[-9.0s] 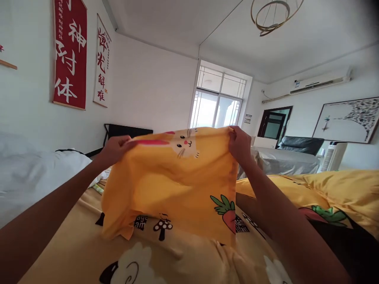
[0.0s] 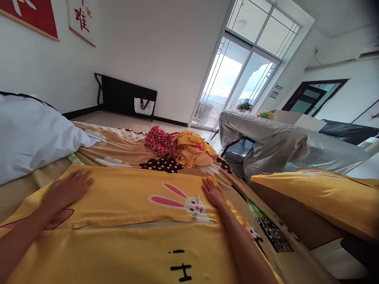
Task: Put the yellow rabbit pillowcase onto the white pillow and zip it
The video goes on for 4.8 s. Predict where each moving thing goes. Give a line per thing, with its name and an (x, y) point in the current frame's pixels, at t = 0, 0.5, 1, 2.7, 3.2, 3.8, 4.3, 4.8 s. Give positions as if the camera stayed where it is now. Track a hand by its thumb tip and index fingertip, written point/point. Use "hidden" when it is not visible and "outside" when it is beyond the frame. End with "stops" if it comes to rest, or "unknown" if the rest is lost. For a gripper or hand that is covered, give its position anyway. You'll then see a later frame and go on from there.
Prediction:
yellow rabbit pillowcase: (139, 235) (143, 239) (138, 240) hidden (131, 281) (131, 282) (130, 252) (135, 247)
right hand: (202, 185)/(202, 179) (171, 201)/(170, 188) (210, 198)/(206, 193) unknown

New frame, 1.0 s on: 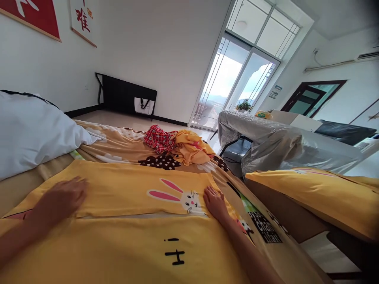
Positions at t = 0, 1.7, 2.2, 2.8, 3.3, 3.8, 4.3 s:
yellow rabbit pillowcase: (136, 230) hidden (129, 264) (129, 264) (128, 240) (133, 235) (143, 234)

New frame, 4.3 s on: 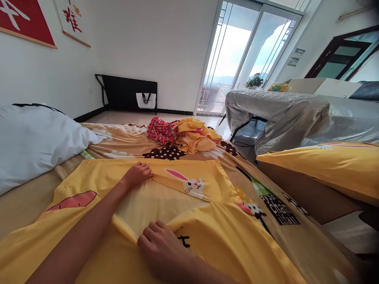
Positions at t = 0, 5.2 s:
yellow rabbit pillowcase: (151, 221) (131, 262)
white pillow: (37, 144) (219, 157)
right hand: (146, 252)/(143, 250) (260, 131)/(266, 136)

